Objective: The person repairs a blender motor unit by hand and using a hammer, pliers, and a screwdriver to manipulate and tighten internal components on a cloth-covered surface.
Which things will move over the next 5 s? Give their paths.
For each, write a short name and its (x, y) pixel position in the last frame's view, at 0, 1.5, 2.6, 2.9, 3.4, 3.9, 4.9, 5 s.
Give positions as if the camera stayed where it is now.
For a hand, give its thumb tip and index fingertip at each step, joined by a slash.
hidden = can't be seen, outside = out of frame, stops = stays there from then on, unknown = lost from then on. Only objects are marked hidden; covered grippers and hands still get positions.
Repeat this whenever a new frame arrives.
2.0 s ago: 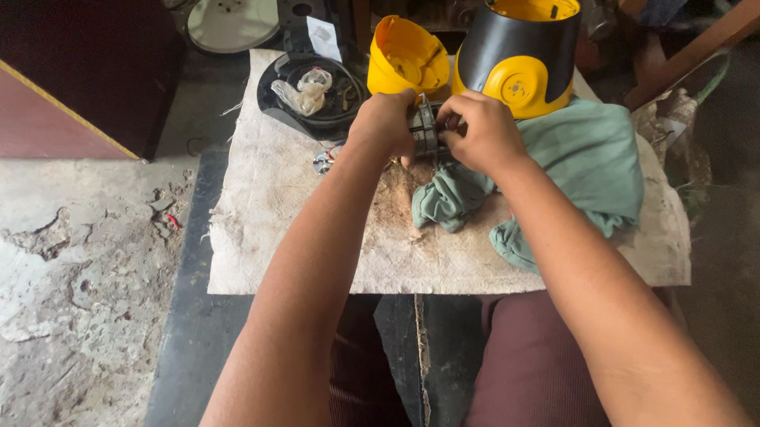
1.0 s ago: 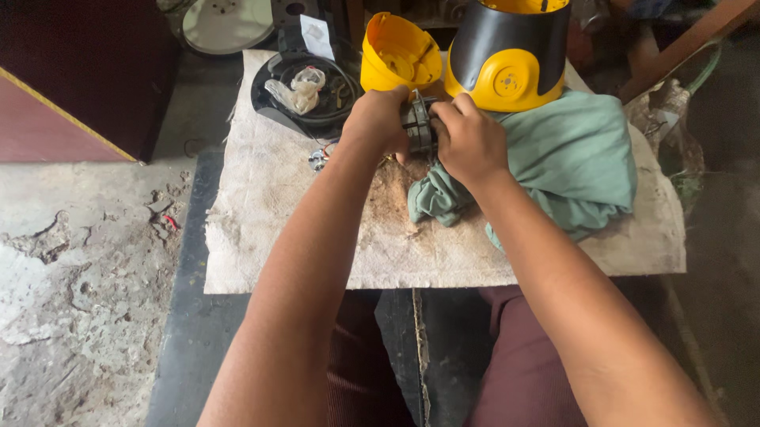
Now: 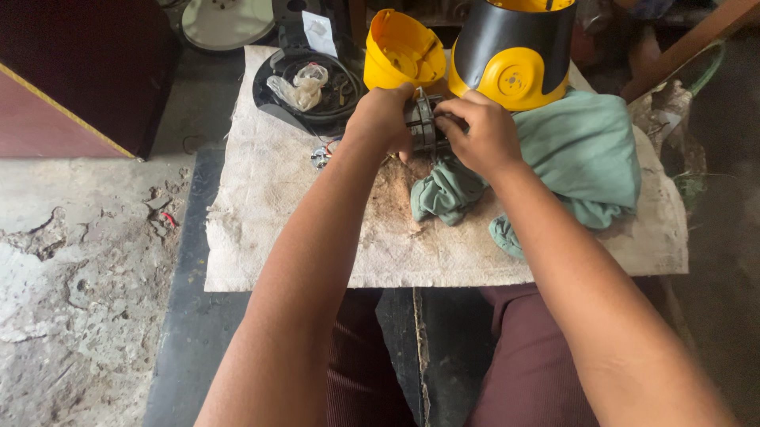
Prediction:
right hand: (441, 122)/(439, 109) (446, 112)/(442, 105) (446, 121)/(444, 111) (444, 120)/(443, 111) (443, 121)/(442, 115) (443, 121)/(442, 113) (449, 126)/(441, 121) (449, 129)/(442, 126)

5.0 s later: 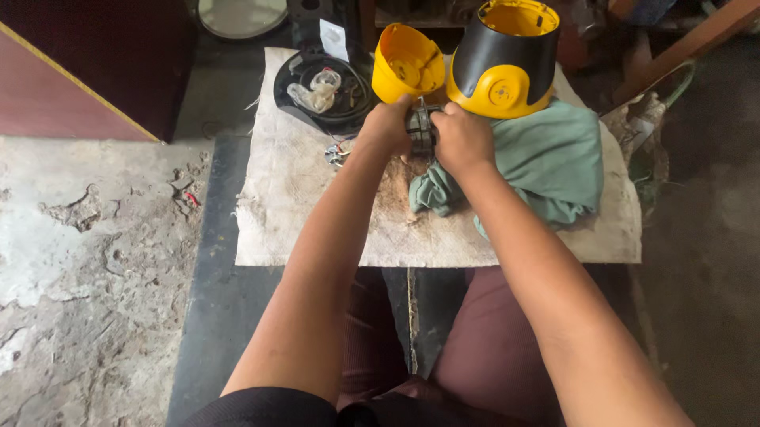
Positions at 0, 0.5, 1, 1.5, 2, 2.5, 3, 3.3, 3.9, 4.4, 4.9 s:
right hand: (444, 133)/(438, 130) (436, 123)/(430, 116) (434, 126)/(428, 118) (432, 126)/(429, 116) (433, 127)/(432, 117) (431, 123)/(428, 114) stops

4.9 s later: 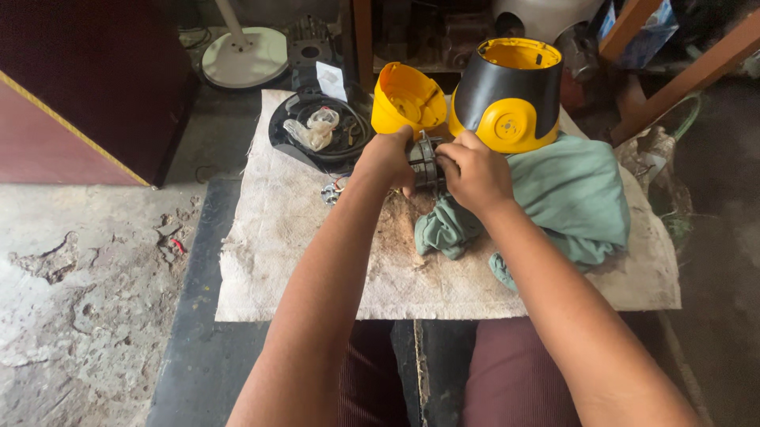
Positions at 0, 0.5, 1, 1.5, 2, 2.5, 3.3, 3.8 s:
metal blender motor: (425, 163) (425, 162) (426, 163) (432, 165) (431, 170) (432, 167) (411, 150) (419, 152)
green cloth: (556, 200) (556, 200) (556, 200) (556, 200) (556, 200) (556, 200) (561, 203) (553, 175)
left hand: (408, 194)/(410, 144) (409, 195)/(410, 144) (408, 194)/(410, 142) (410, 198)/(409, 146) (418, 180)/(423, 148) (440, 206)/(422, 150) (435, 176)/(402, 135) (426, 183)/(399, 135)
right hand: (440, 160)/(439, 152) (442, 162)/(440, 151) (442, 161)/(440, 152) (456, 208)/(472, 163) (451, 210)/(463, 177) (450, 208)/(462, 181) (460, 197)/(461, 186) (619, 124)/(599, 113)

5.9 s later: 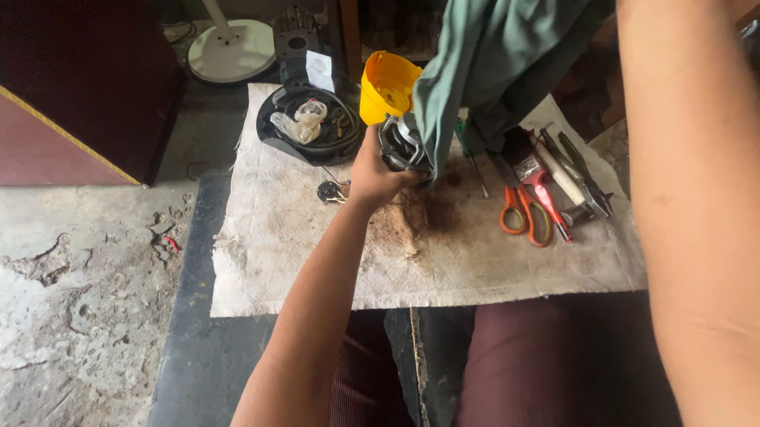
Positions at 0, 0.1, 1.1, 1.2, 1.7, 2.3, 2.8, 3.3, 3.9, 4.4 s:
green cloth: (499, 59) (502, 65) (468, 113) (470, 113) (565, 171) (729, 273) stops
hammer with pale handle: (563, 179) (563, 179) (563, 179) (563, 179) (563, 179) (563, 179) (552, 178) (585, 147) (503, 145) (487, 203)
dark olive-handled pliers: (579, 170) (579, 170) (579, 170) (579, 170) (579, 170) (579, 170) (579, 170) (579, 170) (514, 162) (556, 142)
right hand: (534, 36)/outside (527, 44)/outside (469, 173)/(478, 104) (469, 168)/(467, 118) unknown

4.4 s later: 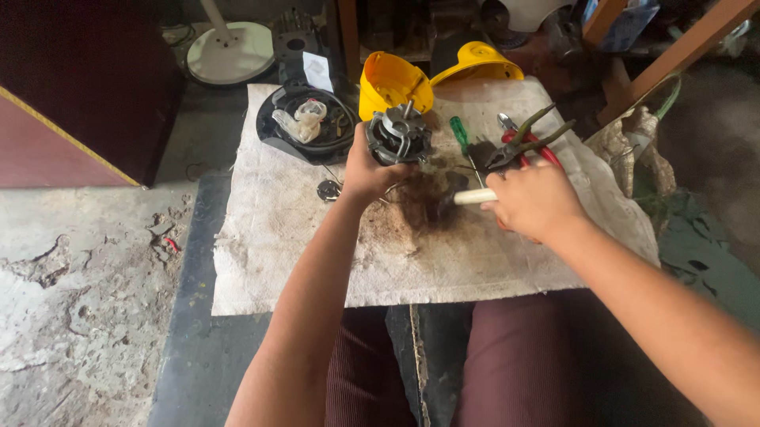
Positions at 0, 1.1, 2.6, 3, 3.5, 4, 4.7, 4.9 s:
metal blender motor: (398, 136) (398, 141) (390, 141) (382, 139) (383, 135) (388, 136) (400, 141) (403, 140)
hammer with pale handle: (479, 197) (454, 101) (462, 100) (451, 114) (413, 99) (477, 78) (461, 82) (468, 95)
right hand: (484, 204)/(503, 194) (469, 125)/(461, 145) (479, 120)/(474, 102) (470, 130)/(464, 108) (427, 122)/(425, 94) (482, 115)/(481, 84) (477, 100)/(475, 78) (479, 115)/(477, 102)

